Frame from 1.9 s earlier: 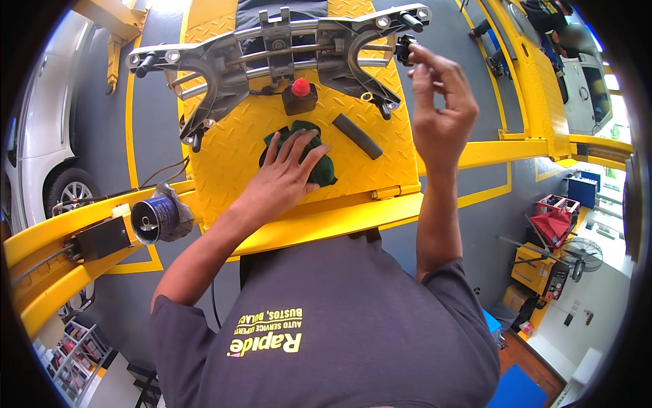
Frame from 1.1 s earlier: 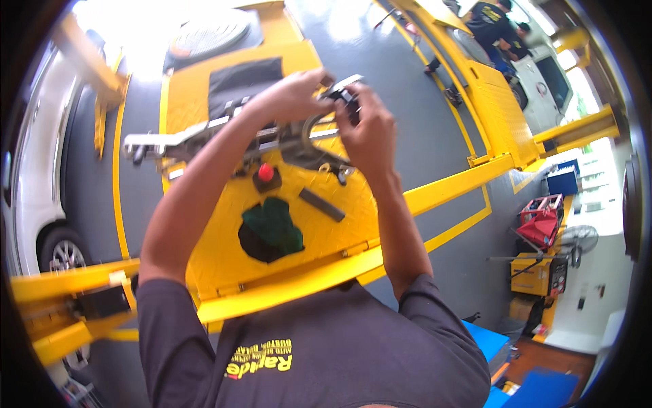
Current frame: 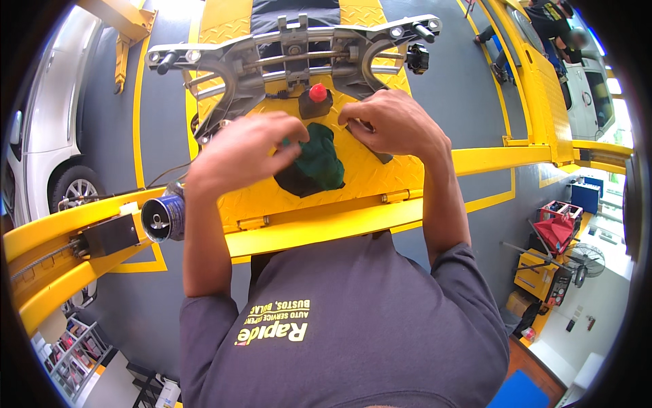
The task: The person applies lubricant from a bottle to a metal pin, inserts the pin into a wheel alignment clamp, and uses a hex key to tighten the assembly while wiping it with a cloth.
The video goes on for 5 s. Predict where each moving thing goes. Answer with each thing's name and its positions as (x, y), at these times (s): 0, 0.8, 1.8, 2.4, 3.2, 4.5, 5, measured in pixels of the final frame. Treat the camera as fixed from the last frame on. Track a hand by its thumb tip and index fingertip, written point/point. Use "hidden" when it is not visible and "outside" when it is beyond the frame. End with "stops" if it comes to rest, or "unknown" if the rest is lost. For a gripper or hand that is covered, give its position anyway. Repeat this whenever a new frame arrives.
silver wheel alignment clamp: (295, 57) (295, 57) (295, 57) (295, 57) (296, 58) (306, 51) (300, 41)
rolled gray sandpaper: (379, 153) (379, 153) (361, 140) (261, 173) (264, 162) stops
metal pin with black sleeve: (213, 143) (213, 143) (213, 143) (213, 143) (224, 147) (260, 137) (260, 137)
left hand: (295, 152)/(300, 131) (322, 167)/(326, 153) (258, 136)/(248, 137) (194, 137)/(195, 125) (214, 138)/(226, 114) (252, 94)/(251, 102) (265, 87)/(266, 99)
right hand: (355, 123)/(351, 120) (417, 61)/(413, 47) (364, 145)/(372, 135) (283, 170)/(281, 156) (217, 133)/(215, 146) (366, 34)/(370, 30) (356, 13)/(361, 10)

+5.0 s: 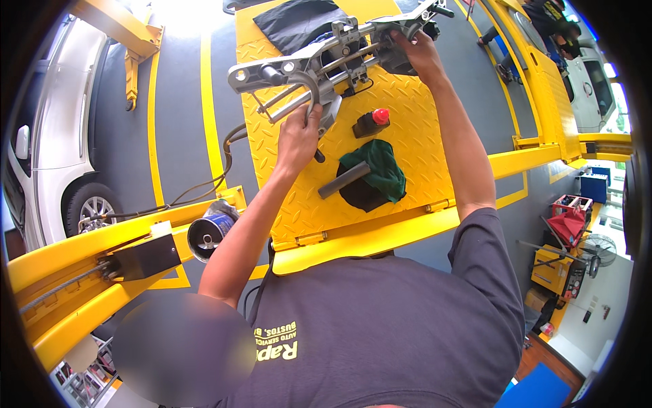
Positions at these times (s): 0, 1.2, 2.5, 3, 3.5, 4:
silver wheel alignment clamp: (341, 59) (340, 68) (340, 81) (346, 68) stops
dark green cloth: (377, 172) (377, 172) (377, 172) (377, 172) (379, 158) (399, 149)
rolled gray sandpaper: (344, 180) (344, 180) (344, 180) (344, 181) (362, 164) (362, 164)
metal pin with black sleeve: (319, 156) (319, 156) (347, 158) (337, 149) (354, 139) (348, 145)
left hand: (318, 105)/(314, 116) (313, 153)/(304, 134) (305, 155)/(294, 138) (334, 148)/(344, 144) (351, 145)/(341, 141) (357, 156)/(339, 143)
right hand: (393, 33)/(394, 30) (398, 116)/(414, 111) (348, 171)/(348, 171) (367, 174)/(365, 152) (390, 150)/(386, 131) (416, 129)/(409, 123)

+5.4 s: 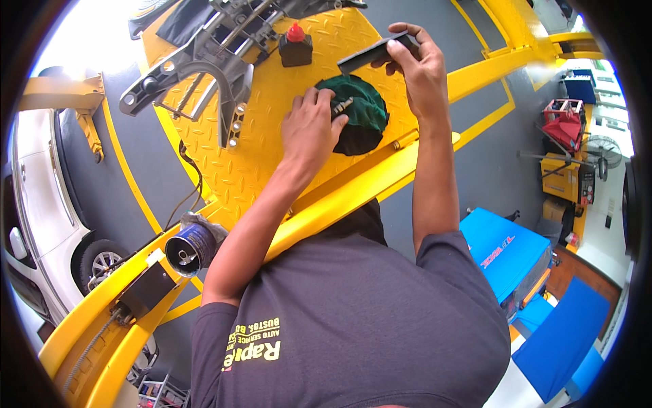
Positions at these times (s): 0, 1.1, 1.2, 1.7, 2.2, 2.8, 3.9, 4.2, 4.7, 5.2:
rolled gray sandpaper: (375, 53) (271, 52) (269, 62) (254, 65) (245, 73) (248, 76) (245, 70) (247, 95) (239, 76) (221, 79)
left hand: (343, 119)/(330, 98) (276, 57)/(262, 43) (272, 65)/(259, 54) (254, 71)/(239, 53) (237, 76)/(232, 59) (220, 82)/(214, 69) (214, 84)/(214, 69) (206, 90)/(212, 71) (227, 90)/(217, 75) (208, 86)/(206, 75)
right hand: (390, 44)/(389, 33) (296, 61)/(288, 42) (296, 66)/(278, 47) (288, 75)/(263, 51) (282, 89)/(259, 58) (272, 95)/(250, 66) (267, 87)/(243, 61) (269, 108)/(229, 81) (279, 64)/(252, 62) (260, 93)/(240, 70)

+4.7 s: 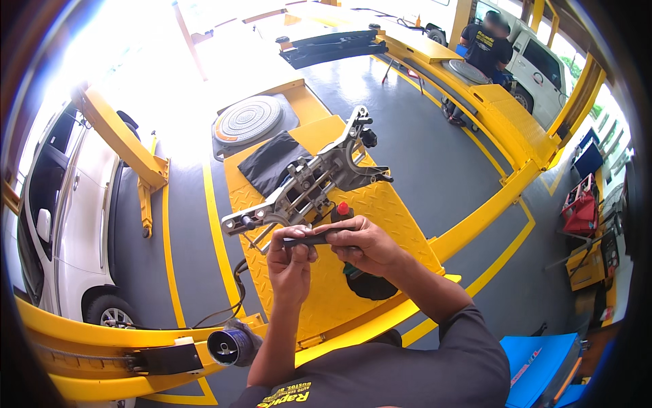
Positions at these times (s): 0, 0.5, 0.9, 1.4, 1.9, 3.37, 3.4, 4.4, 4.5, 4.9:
silver wheel alignment clamp: (309, 183) (309, 183) (309, 183) (309, 183) (309, 183) (310, 197) (310, 197) (314, 197) (316, 198) (323, 196)
rolled gray sandpaper: (309, 240) (296, 237) (302, 237) (306, 240) (313, 235) (307, 270) (306, 270) (299, 265) (299, 266) (313, 263)
left hand: (299, 245)/(294, 234) (285, 237)/(284, 229) (286, 233)/(286, 227) (291, 234)/(292, 228) (296, 229)/(301, 225) (285, 265)/(280, 257) (287, 266)/(282, 256) (296, 270)/(286, 255) stops
right hand: (331, 234)/(315, 229) (317, 250)/(308, 234) (317, 245)/(309, 227) (321, 249)/(308, 235) (319, 247)/(312, 235) (317, 273)/(326, 274) (317, 274)/(325, 275) (310, 283)/(301, 268) (308, 280)/(301, 265) (304, 268)/(312, 268)

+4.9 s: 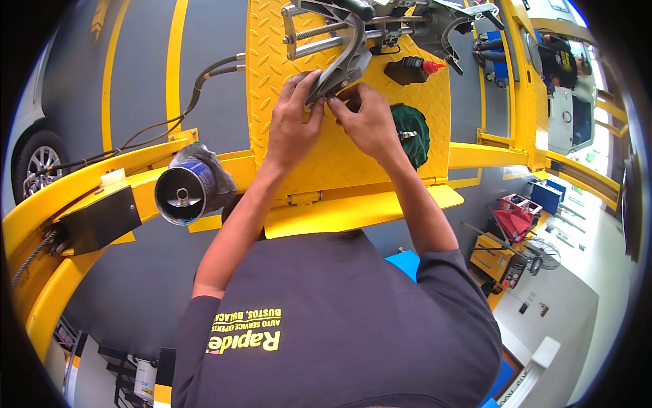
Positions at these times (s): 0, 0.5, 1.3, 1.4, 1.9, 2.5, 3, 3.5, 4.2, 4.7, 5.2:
silver wheel alignment clamp: (382, 31) (385, 28) (374, 25) (376, 23) (378, 19) (381, 19) (374, 20) (376, 19) (378, 21) stops
rolled gray sandpaper: (344, 96) (336, 106) (328, 112) (330, 102) (326, 103) (326, 93) (326, 97) (325, 90) (328, 97) (328, 91) (328, 97)
left hand: (321, 98)/(321, 70) (319, 99)/(321, 70) (308, 98)/(313, 69) (307, 94)/(312, 71) (305, 78)/(311, 67) (304, 75)/(308, 66) (302, 70)/(307, 64) (306, 71)/(310, 64) (298, 72)/(297, 70) stops
right hand: (332, 98)/(338, 102) (332, 103)/(333, 124) (323, 96)/(324, 118) (326, 98)/(329, 120) (323, 92)/(327, 113) (334, 112)/(342, 116) (334, 114)/(338, 119) (323, 94)/(333, 112) (326, 101)/(338, 122) (326, 98)/(340, 113) (332, 107)/(340, 119)

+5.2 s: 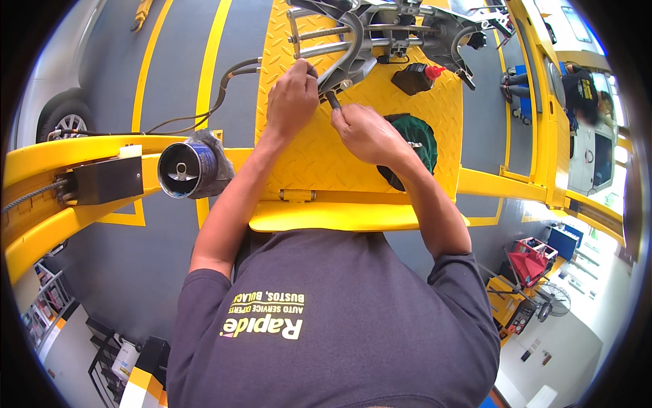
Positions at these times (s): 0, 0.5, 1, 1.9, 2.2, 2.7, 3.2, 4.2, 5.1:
left hand: (307, 73)/(309, 74) (309, 74)/(310, 75) (308, 75)/(311, 74) (309, 80)/(312, 77) (308, 84)/(310, 77) (313, 102)/(312, 81) stops

